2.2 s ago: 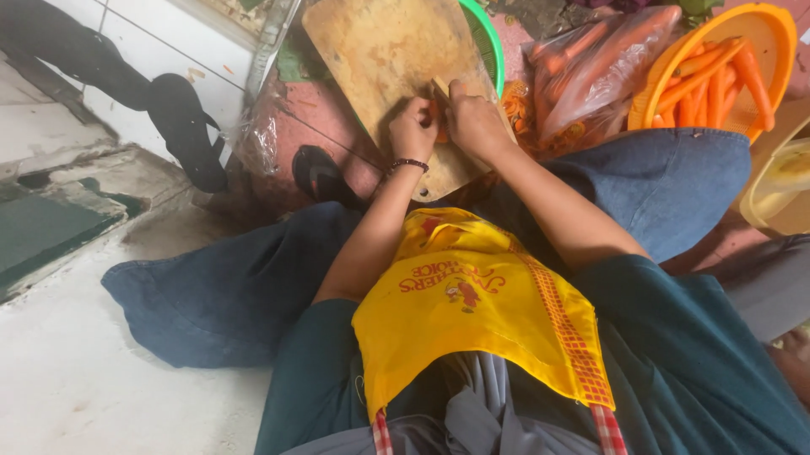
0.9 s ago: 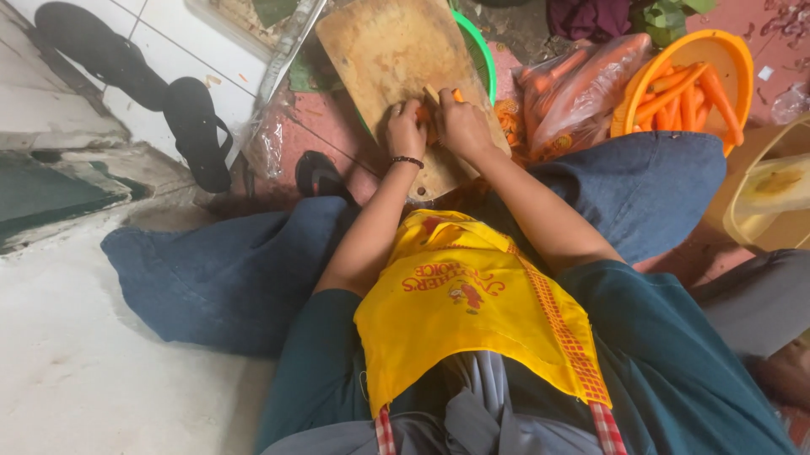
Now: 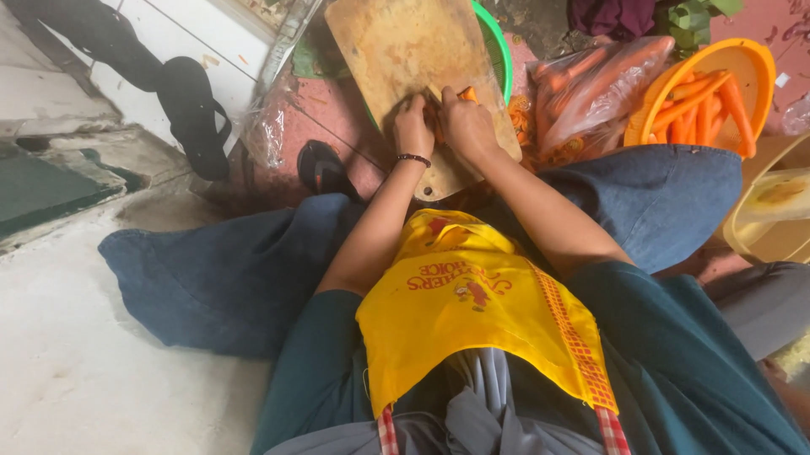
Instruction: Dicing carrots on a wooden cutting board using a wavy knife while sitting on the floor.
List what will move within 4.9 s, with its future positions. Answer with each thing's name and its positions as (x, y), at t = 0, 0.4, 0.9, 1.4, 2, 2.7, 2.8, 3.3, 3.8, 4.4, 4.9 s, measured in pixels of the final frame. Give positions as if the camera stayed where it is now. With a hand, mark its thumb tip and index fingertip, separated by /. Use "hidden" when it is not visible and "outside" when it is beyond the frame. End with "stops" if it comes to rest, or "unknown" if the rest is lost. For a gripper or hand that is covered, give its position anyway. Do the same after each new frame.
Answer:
wavy knife with wooden handle: (434, 97) (440, 100) (459, 112) (453, 103) (456, 105) (450, 105) (453, 104) (438, 107) (434, 114) (452, 104) (441, 138)
short carrot piece: (430, 116) (436, 127) (443, 140) (451, 151) (452, 143) (449, 138) (445, 137) hidden hidden (451, 139) (472, 129)
ridged carrot piece: (467, 95) (467, 95) (467, 95) (467, 95) (467, 95) (467, 95) (467, 95) (467, 95) (467, 95) (467, 95) (447, 79)
left hand: (428, 114)/(426, 107) (423, 110)/(424, 104) (430, 104)/(419, 85) (429, 136)/(429, 112) (438, 135)/(443, 115) (438, 129)/(441, 108) (437, 133)/(440, 114) (433, 130)/(433, 113) (427, 129)/(424, 117) (422, 116)/(423, 102) (416, 65)/(423, 67)
right hand: (441, 112)/(450, 106) (440, 112)/(452, 106) (456, 122)/(472, 111) (457, 116)/(467, 109) (463, 115)/(471, 111) (462, 116)/(466, 104) (460, 114)/(469, 108) (451, 123)/(458, 115) (444, 124)/(447, 106) (453, 118)/(467, 106) (448, 150)/(449, 135)

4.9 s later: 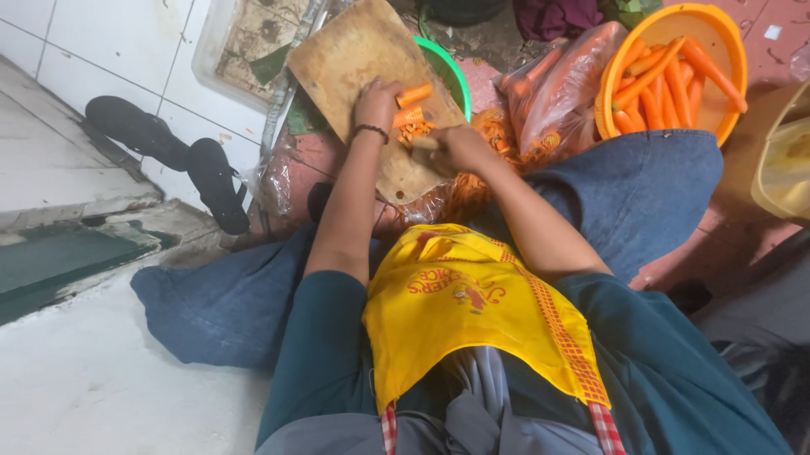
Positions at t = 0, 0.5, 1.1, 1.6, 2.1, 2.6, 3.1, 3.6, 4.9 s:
wavy knife with wooden handle: (427, 148) (411, 149) (423, 110) (424, 111) (421, 117) (415, 119) (411, 120) (447, 103) (418, 111)
short carrot piece: (408, 118) (411, 110) (401, 125) (387, 138) (399, 135) (393, 136) (399, 147) (404, 160) (387, 139)
ridged carrot piece: (414, 95) (420, 95) (392, 96) stops
left hand: (396, 93)/(403, 94) (406, 118)/(415, 107) (414, 133)/(408, 114) (397, 135)/(390, 126) (418, 138)/(415, 125) (412, 136)/(411, 130) (408, 131)/(405, 126) (402, 128)/(414, 117) (406, 146)/(399, 135)
right hand: (434, 157)/(434, 144) (422, 157)/(419, 147) (430, 120)/(438, 111) (427, 120)/(434, 113) (426, 127)/(432, 116) (423, 129)/(431, 121) (413, 130)/(419, 117) (447, 106)/(460, 90) (420, 122)/(429, 115)

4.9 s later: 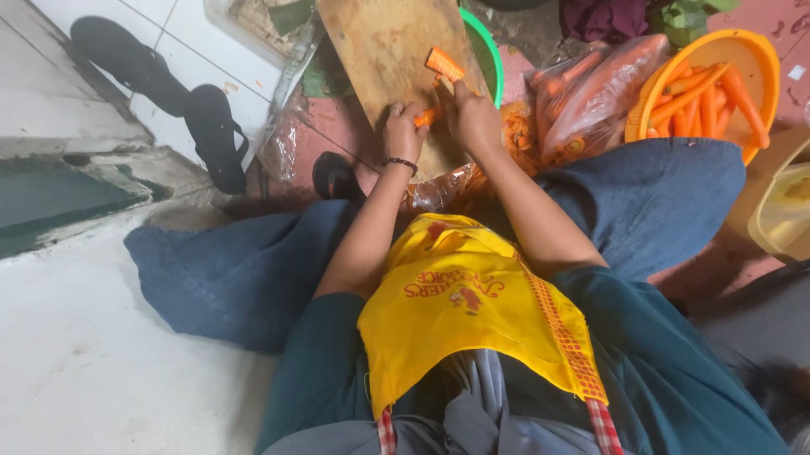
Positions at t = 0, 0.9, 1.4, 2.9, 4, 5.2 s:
wooden cutting board: (402, 71) (402, 71) (402, 71) (387, 84) stops
wavy knife with wooden handle: (444, 91) (428, 104) (426, 96) (426, 100) (437, 95) (434, 109)
ridged carrot piece: (444, 64) (444, 64) (444, 64) (444, 64) (421, 133) hidden
left hand: (424, 126)/(419, 113) (421, 114)/(422, 109) (414, 114)/(413, 112) (359, 75)/(371, 64) (400, 130)/(395, 110) (428, 125)/(425, 115)
right hand: (445, 103)/(454, 97) (432, 112)/(441, 103) (427, 107)/(436, 100) (430, 111)/(436, 102) (439, 88)/(450, 79) (439, 123)/(447, 113)

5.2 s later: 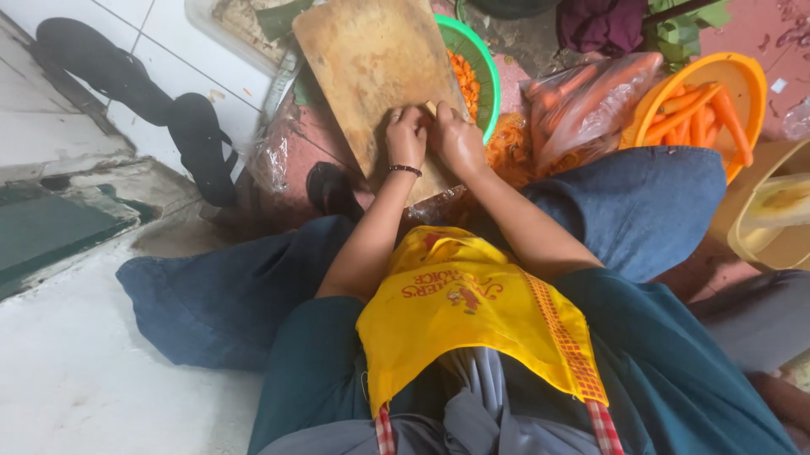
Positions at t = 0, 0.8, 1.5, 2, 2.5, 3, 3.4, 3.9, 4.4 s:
wavy knife with wooden handle: (430, 110) (435, 105) (451, 103) (441, 106) (417, 103) (414, 106) (409, 105) (397, 105) (404, 104)
ridged carrot piece: hidden (424, 132) (441, 140) (445, 144) hidden hidden hidden hidden hidden
left hand: (422, 126)/(420, 115) (419, 119)/(418, 110) (423, 132)/(423, 113) (419, 135)/(420, 117) (407, 127)/(415, 114) (402, 127)/(410, 113) (394, 122)/(397, 116) (390, 121)/(397, 112) (395, 125)/(399, 122)
right hand: (435, 124)/(443, 114) (435, 112)/(448, 103) (450, 106)/(463, 100) (442, 114)/(450, 105) (430, 113)/(431, 104) (423, 116)/(429, 108) (418, 120)/(422, 111) (407, 122)/(410, 117) (414, 123)/(419, 118)

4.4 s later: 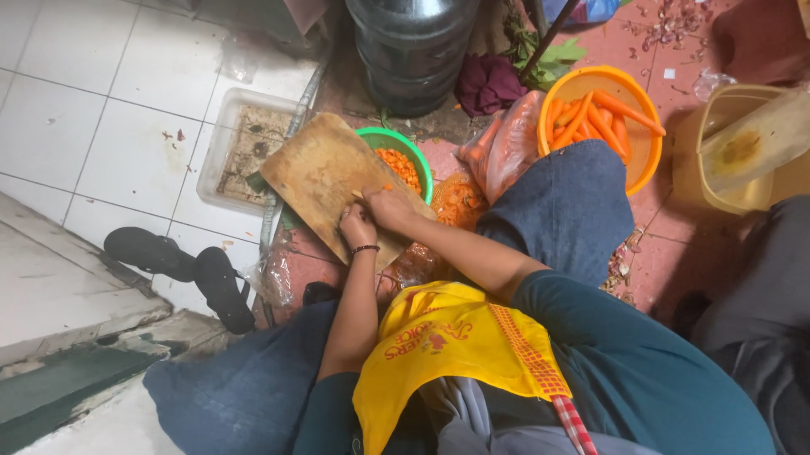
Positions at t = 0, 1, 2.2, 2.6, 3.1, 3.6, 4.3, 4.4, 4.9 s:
wooden cutting board: (339, 187) (340, 188) (343, 180) (348, 183) (362, 180) (371, 185) (373, 197) (375, 201) (379, 190)
wavy knife with wooden handle: (358, 196) (380, 171) (464, 119) (470, 146) (546, 125) (627, 103) (602, 124) (606, 128) (431, 211)
left hand: (364, 213)/(366, 210) (333, 221)/(303, 222) (330, 216)/(312, 205) (332, 211)/(314, 206) (345, 208)/(325, 201) (350, 209)/(334, 199) (352, 221)/(341, 212) (354, 221)/(342, 213) (413, 226)/(405, 193)
right hand: (371, 206)/(374, 201) (383, 178)/(390, 169) (466, 111)/(468, 106) (472, 135)/(475, 132) unknown

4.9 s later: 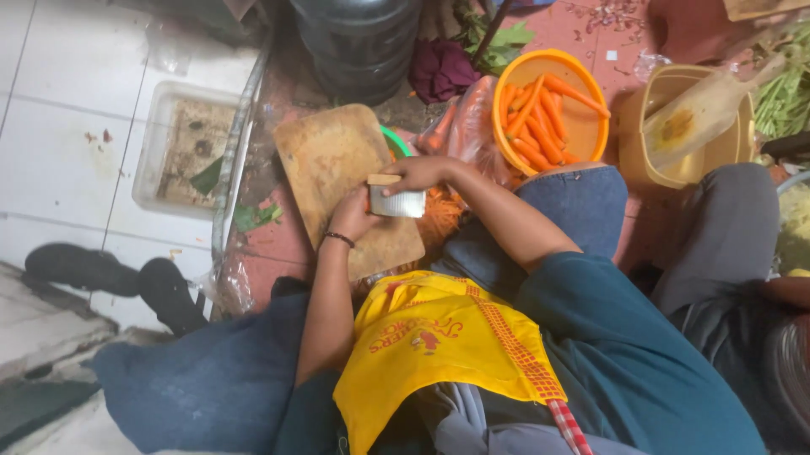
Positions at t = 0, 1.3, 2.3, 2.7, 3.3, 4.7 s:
wavy knife with wooden handle: (396, 198) (360, 163) (383, 131) (362, 152) (356, 164) (344, 164)
whole peeled carrot: (368, 202) (351, 180) (343, 174) (338, 191) (343, 191) (352, 171)
left hand: (378, 213)/(370, 179) (359, 191)/(353, 170) (342, 188)/(323, 169) (356, 187)/(346, 163) (358, 188)/(351, 168) (354, 190)/(343, 172)
right hand: (389, 190)/(382, 177) (375, 174)/(370, 163) (395, 138)/(395, 129) (370, 158)/(371, 144) (367, 171)/(365, 160) (361, 175)/(349, 159)

